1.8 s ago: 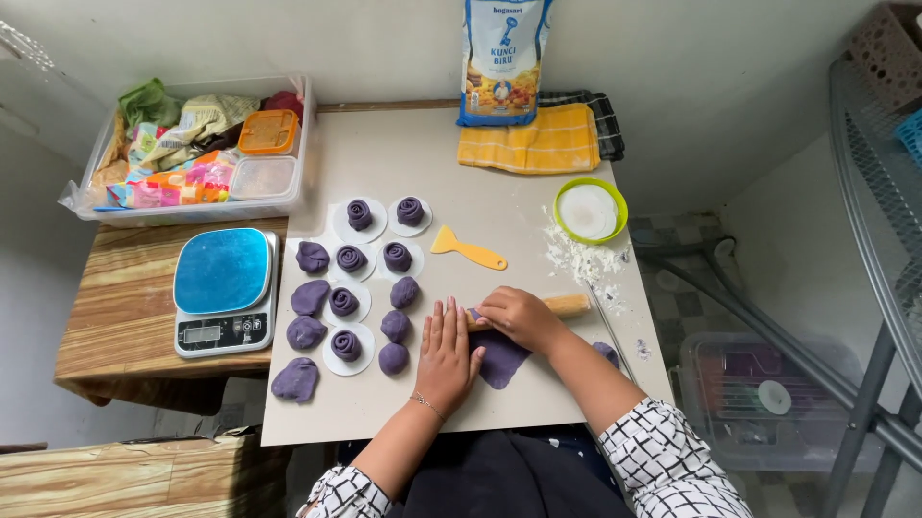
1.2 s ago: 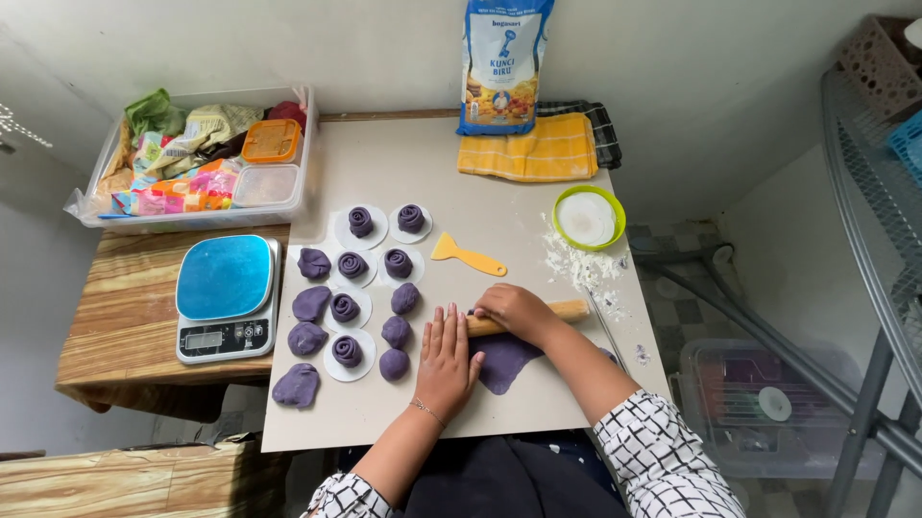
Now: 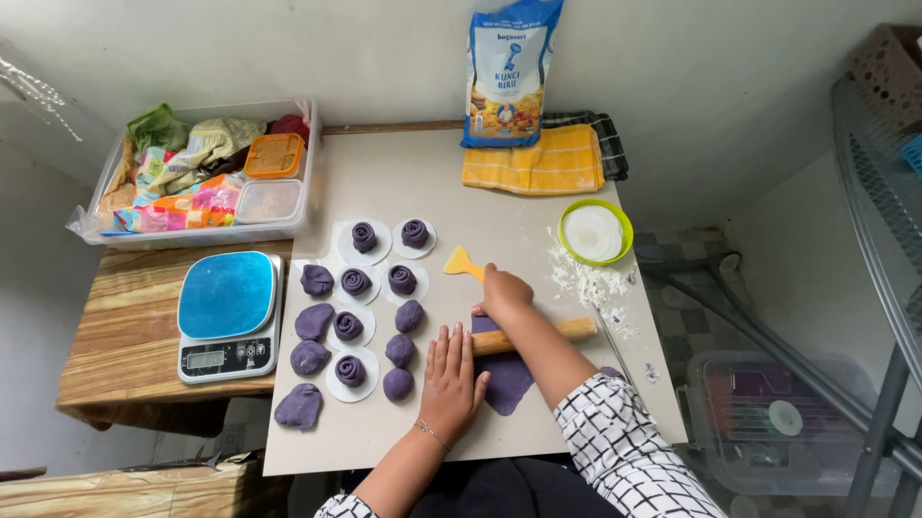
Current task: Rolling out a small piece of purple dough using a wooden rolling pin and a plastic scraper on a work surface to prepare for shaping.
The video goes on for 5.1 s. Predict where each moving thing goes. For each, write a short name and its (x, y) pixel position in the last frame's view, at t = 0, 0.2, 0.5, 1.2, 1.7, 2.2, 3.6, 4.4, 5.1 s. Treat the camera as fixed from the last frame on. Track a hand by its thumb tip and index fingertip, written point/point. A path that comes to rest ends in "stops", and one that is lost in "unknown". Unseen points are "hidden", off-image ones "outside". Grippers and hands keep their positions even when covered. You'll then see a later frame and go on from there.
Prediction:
wooden rolling pin: (517, 337) (517, 337) (516, 339) (517, 336) (517, 335) (506, 301) (518, 358) (517, 357) (524, 371)
yellow plastic scraper: (477, 270) (469, 265) (469, 268) (472, 258) (493, 234) stops
left hand: (488, 371)/(468, 333) (487, 370)/(468, 333) (487, 374)/(468, 335) (486, 369)/(468, 332) (488, 370)/(468, 332) (485, 282)/(460, 263) (486, 418)/(471, 371) (476, 399)/(467, 359) (495, 384)/(478, 344)
right hand: (479, 309)/(492, 281) (485, 294)/(480, 275) (473, 317)/(483, 268) (479, 274)/(481, 255) (518, 314)/(525, 283) (521, 258)/(532, 230) (523, 324)/(497, 335) (549, 316)/(552, 294) (546, 348)/(543, 321)

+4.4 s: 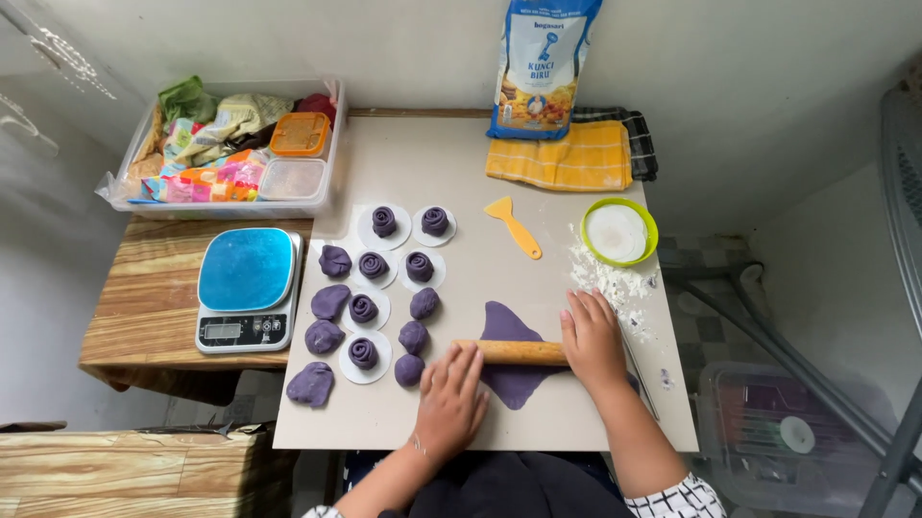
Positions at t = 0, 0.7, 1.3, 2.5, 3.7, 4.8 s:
wooden rolling pin: (530, 354) (535, 368) (518, 342) (514, 336) (529, 374) (516, 355)
left hand: (486, 392)/(480, 353) (506, 379)/(491, 338) (492, 323)/(465, 290) (486, 315)/(463, 284) (515, 411)/(493, 362) (499, 370)/(472, 332)
right hand: (565, 315)/(569, 292) (560, 347)/(558, 319) (540, 296)/(548, 268) (532, 285)/(548, 258) (555, 355)/(559, 321) (540, 319)/(544, 291)

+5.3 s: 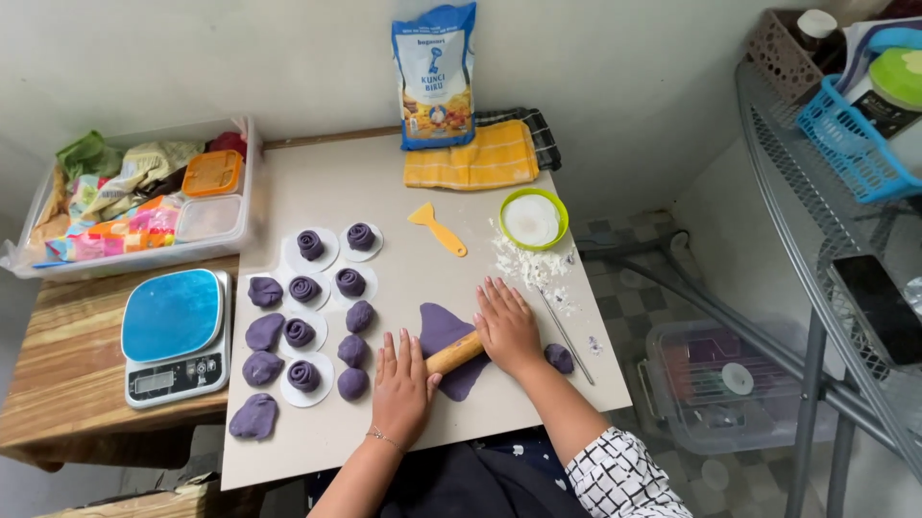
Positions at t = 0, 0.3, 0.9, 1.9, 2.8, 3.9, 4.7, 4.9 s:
wooden rolling pin: (458, 351) (458, 353) (457, 352) (457, 354) (450, 334) (456, 334) stops
flattened purple dough sheet: (454, 350) (454, 350) (454, 350) (454, 350) (454, 350) (455, 364) (448, 372) (447, 372)
left hand: (439, 374)/(415, 340) (438, 372)/(414, 339) (437, 372)/(415, 338) (438, 375)/(417, 341) (416, 330)/(392, 302) (434, 362)/(407, 323) (421, 367)/(409, 333) (422, 366)/(409, 333)
right hand: (477, 316)/(477, 289) (476, 314)/(475, 287) (476, 311)/(474, 286) (478, 316)/(476, 291) (477, 306)/(484, 277) (479, 334)/(492, 298) (430, 358)/(432, 341) (426, 351)/(431, 342)

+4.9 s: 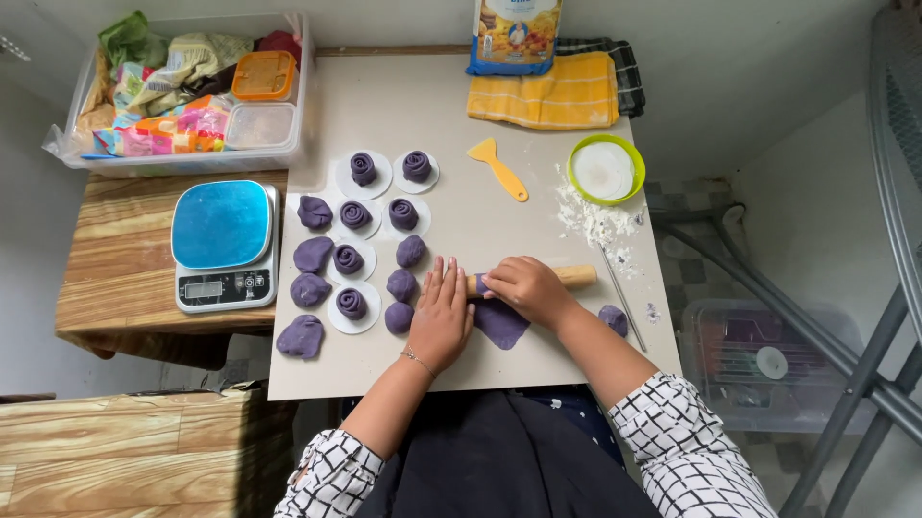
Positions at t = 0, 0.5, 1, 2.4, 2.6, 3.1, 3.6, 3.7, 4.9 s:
wooden rolling pin: (517, 282) (515, 280) (516, 277) (513, 280) (515, 279) (507, 253) (513, 281) (513, 296) (513, 242)
flattened purple dough sheet: (501, 315) (501, 313) (505, 298) stops
left hand: (472, 306)/(462, 270) (473, 305)/(461, 270) (476, 304)/(464, 266) (480, 307)/(465, 271) (479, 297)/(466, 269) (479, 217)/(458, 189) (489, 283)/(471, 245) (488, 309)/(469, 270) (490, 228)/(473, 203)
right hand: (481, 292)/(487, 283) (485, 278)/(483, 276) (476, 236)/(480, 237) (528, 258)/(532, 239) (546, 251)/(556, 235) (543, 195)/(557, 172) (539, 257)/(550, 230) (535, 292)/(550, 254) (495, 192)/(515, 163)

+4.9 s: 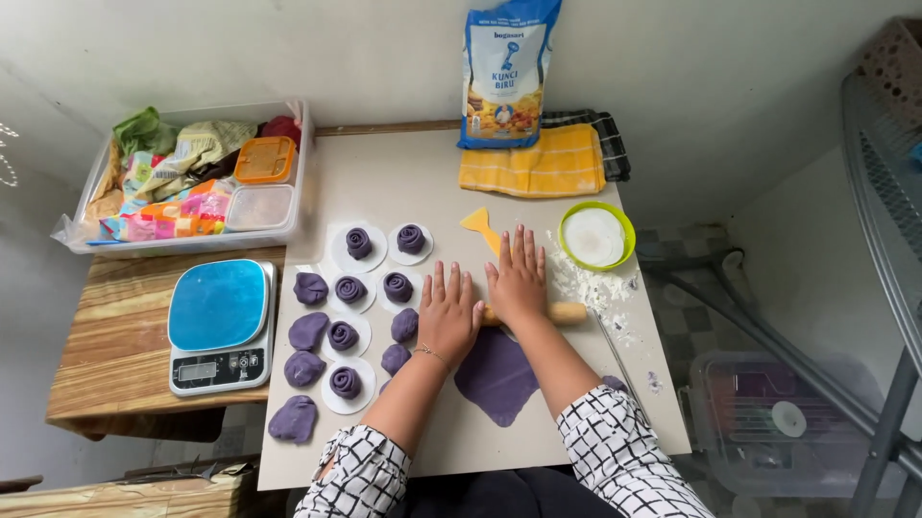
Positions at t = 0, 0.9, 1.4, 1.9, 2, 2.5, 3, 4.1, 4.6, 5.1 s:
wooden rolling pin: (507, 315) (514, 350) (520, 360) (520, 371) (521, 379) (530, 397) (510, 352) (527, 388) (511, 378) (519, 389)
left hand: (483, 303)/(466, 277) (488, 392)/(475, 347) (480, 348)/(472, 325) (489, 381)/(475, 344) (493, 401)/(478, 360) (489, 436)/(486, 398) (477, 332)/(457, 299) (502, 432)/(482, 387) (481, 355)/(465, 321) (488, 383)/(474, 348)
right hand: (487, 266)/(506, 236) (531, 331)/(539, 302) (555, 328)/(561, 298) (552, 346)/(559, 316) (556, 362)/(563, 332) (564, 394)/(575, 354) (539, 310)/(558, 280) (563, 383)/(567, 344) (536, 320)/(549, 290) (545, 349)/(553, 318)

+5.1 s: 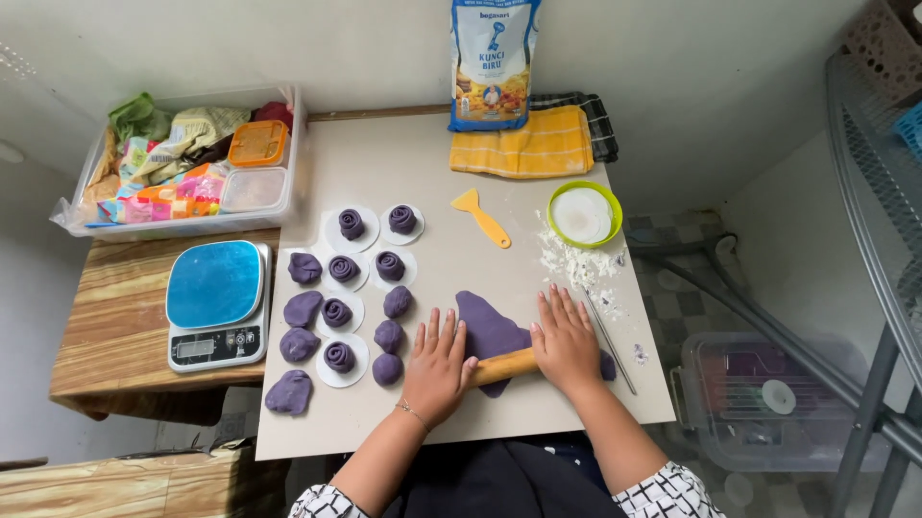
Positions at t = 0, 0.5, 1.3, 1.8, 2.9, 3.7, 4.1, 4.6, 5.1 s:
wooden rolling pin: (507, 364) (513, 381) (489, 339) (493, 337) (493, 308) (501, 354) (507, 355) (499, 350) (506, 368)
left hand: (476, 358)/(463, 325) (491, 406)/(475, 364) (450, 304)/(446, 268) (494, 367)/(468, 324) (481, 295)/(460, 265) (486, 408)/(470, 362) (469, 335)/(460, 299) (471, 323)/(456, 289) (477, 360)/(463, 326)
right hand: (533, 326)/(540, 295) (543, 356)/(543, 322) (521, 277)/(532, 251) (516, 322)/(527, 295) (510, 275)/(523, 244) (523, 375)/(526, 337) (544, 322)/(553, 289) (522, 305)/(534, 276) (532, 342)/(537, 312)

